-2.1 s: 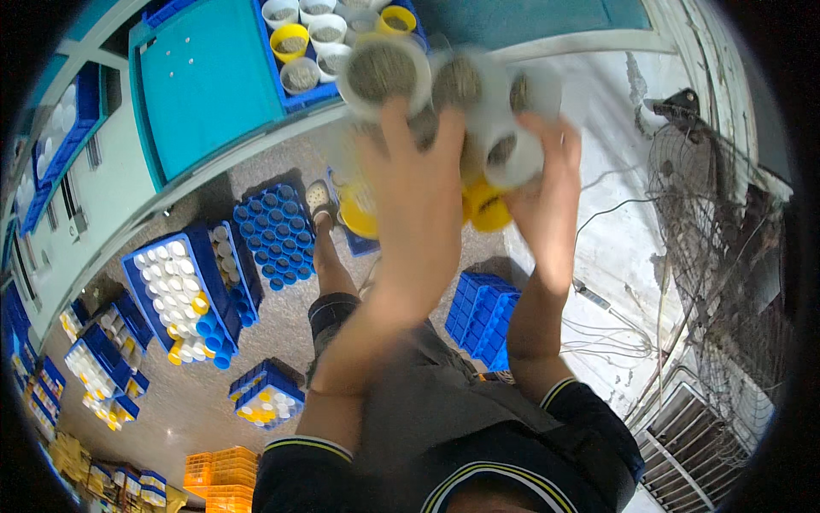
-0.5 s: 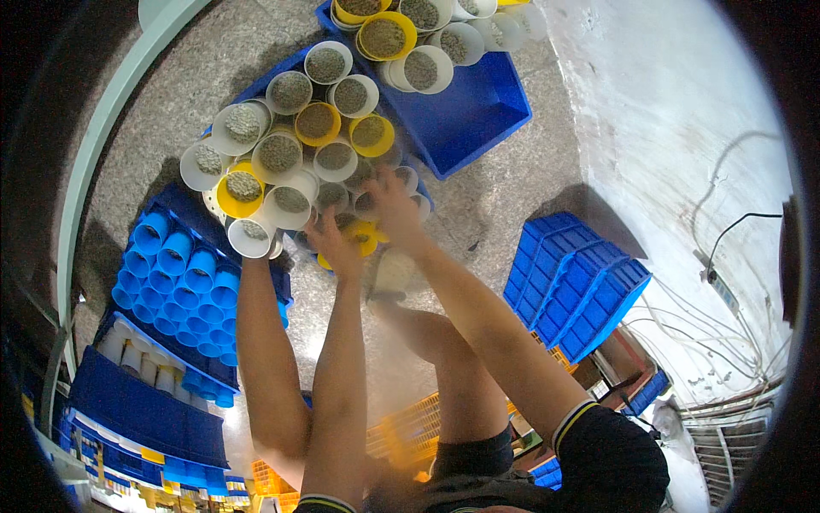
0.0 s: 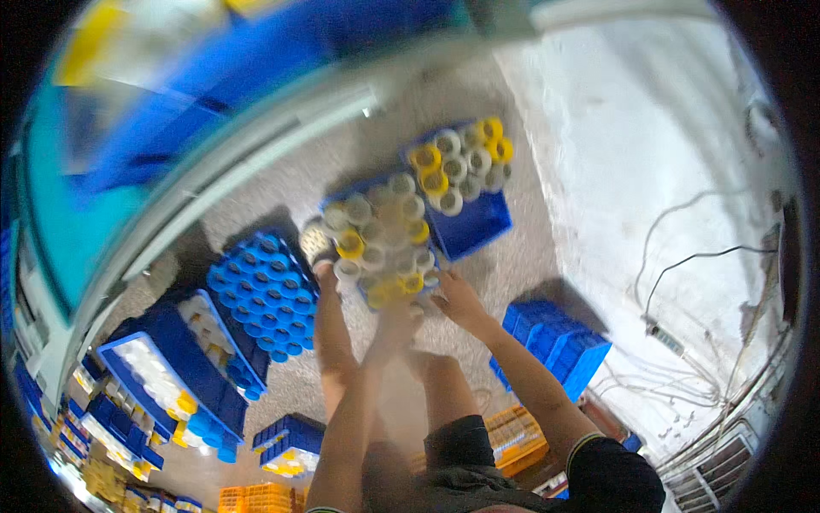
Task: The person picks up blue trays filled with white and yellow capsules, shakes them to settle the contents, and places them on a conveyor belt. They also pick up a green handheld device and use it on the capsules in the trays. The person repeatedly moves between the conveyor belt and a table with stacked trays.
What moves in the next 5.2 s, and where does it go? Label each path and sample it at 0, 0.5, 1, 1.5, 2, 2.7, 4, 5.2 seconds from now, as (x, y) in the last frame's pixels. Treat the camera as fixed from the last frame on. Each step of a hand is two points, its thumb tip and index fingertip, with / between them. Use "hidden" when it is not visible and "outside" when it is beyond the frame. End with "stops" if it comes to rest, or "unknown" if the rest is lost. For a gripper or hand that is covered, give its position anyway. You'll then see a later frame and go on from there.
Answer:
bunch of filled white and yellow cups: (141, 38) outside outside (244, 1) hidden (414, 297) (393, 292) (393, 292)
plain blue plastic tray: (237, 90) (237, 90) (237, 90) (237, 90) (237, 90) hidden outside outside
left hand: (419, 310)/(413, 285) (199, 21)/outside (201, 43)/outside (219, 41)/outside unknown
right hand: (434, 296)/(430, 271) outside (351, 3)/outside outside unknown

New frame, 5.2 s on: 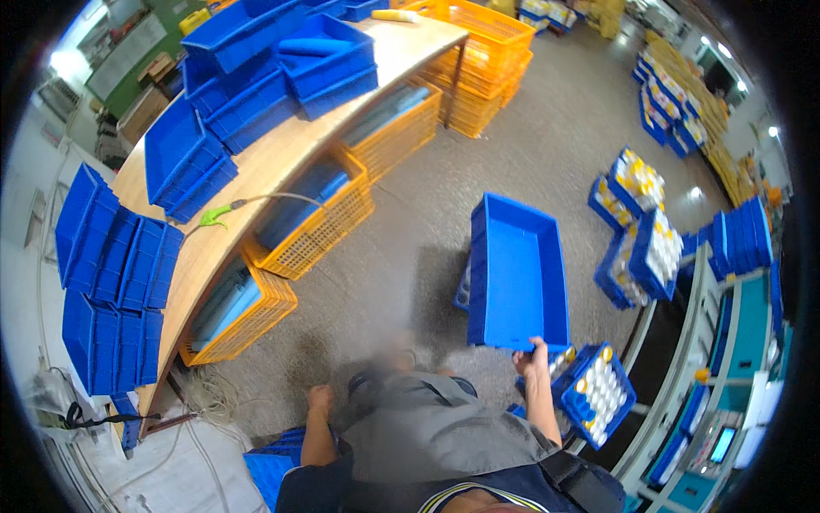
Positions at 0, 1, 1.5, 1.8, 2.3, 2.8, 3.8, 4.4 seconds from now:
plain blue plastic tray: (516, 274) (173, 157) hidden hidden hidden hidden hidden hidden
green air blow gun: (214, 215) (306, 192) (310, 237) (316, 247) (285, 286) (302, 297) (338, 351) (338, 386)
blue tray of empty white and yellow cups: (464, 287) (464, 287) (464, 287) (464, 287) (464, 287) (479, 275) (428, 346) (414, 366)
left hand: (330, 387)/(332, 387) (361, 204)/(359, 203) (424, 350)/(427, 355) (481, 263)/(483, 259) (485, 227)/(486, 218) (499, 237)/(499, 235) (465, 308)/(474, 305) (455, 330)/(477, 334)
right hand: (531, 336)/(530, 338) (303, 164)/(301, 193) (327, 259)/(308, 247) (344, 275)/(321, 263) (352, 302)/(339, 305) (396, 301)/(386, 308) (353, 365)/(339, 372) (338, 395)/(328, 391)

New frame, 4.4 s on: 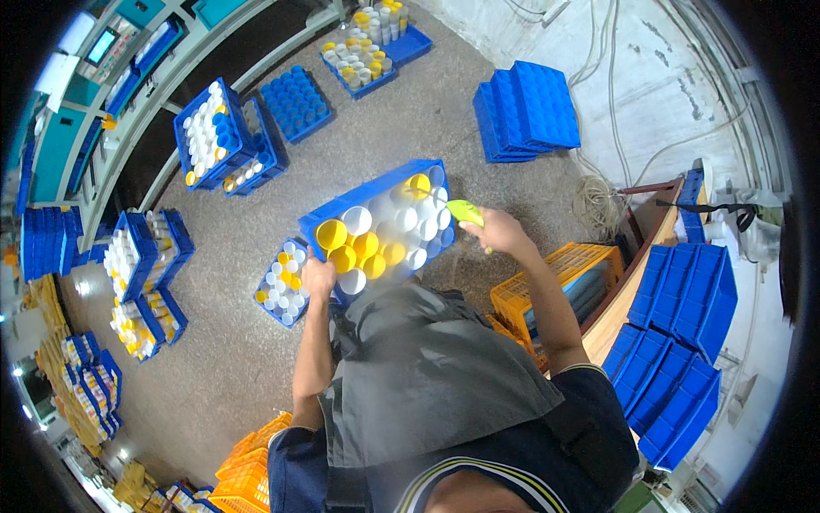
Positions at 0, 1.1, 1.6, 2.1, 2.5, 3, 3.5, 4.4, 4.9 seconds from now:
green air blow gun: (465, 213) (405, 265) (443, 236) (470, 216) (452, 245) (440, 251) (438, 173) (436, 42) (457, 45)
blue tray of empty white and yellow cups: (379, 228) (365, 234) (355, 229) (350, 225) (348, 219) (333, 214) (340, 162) (308, 57) outside
left hand: (329, 259)/(308, 248) (325, 256)/(302, 253) (310, 271)/(303, 273) (303, 278)/(299, 276) (302, 267)/(297, 274) (304, 241)/(302, 249) (302, 202)/(293, 208) (272, 96)/(273, 100) outside
right hand: (462, 225)/(473, 228) (408, 282)/(419, 265) (441, 249)/(458, 239) (467, 230)/(485, 237) (448, 256)/(466, 260) (438, 265)/(451, 257) (437, 182)/(452, 169) (430, 45)/(447, 48) (449, 45)/(457, 50)

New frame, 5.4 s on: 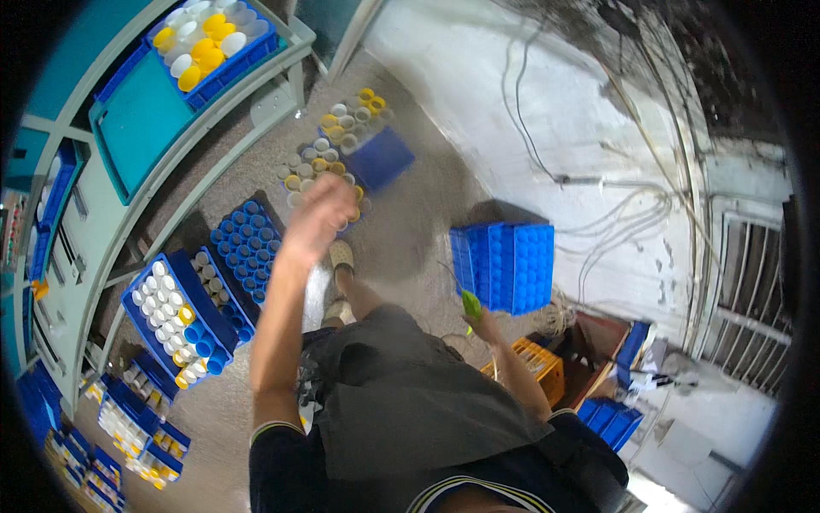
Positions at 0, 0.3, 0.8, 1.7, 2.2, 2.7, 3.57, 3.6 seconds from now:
green air blow gun: (471, 305) (467, 342) (488, 390) (506, 402) (550, 345) (494, 325) (461, 346) (460, 347)
blue tray with round blue compartments: (529, 267) (529, 267) (529, 267) (533, 265) (498, 282) (244, 227) (131, 124) (130, 122)
left hand: (332, 186)/(337, 189) outside (555, 394)/(549, 400) (508, 272)/(500, 272) (456, 293)/(448, 281) (228, 290)/(225, 284) (180, 185)/(163, 166) (180, 187)/(168, 172)
right hand: (464, 318)/(474, 308) (460, 357)/(480, 342) (477, 398)/(484, 391) (506, 402)/(502, 402) (549, 352)/(556, 347) (489, 333)/(494, 325) (455, 353)/(460, 341) (452, 355)/(458, 343)

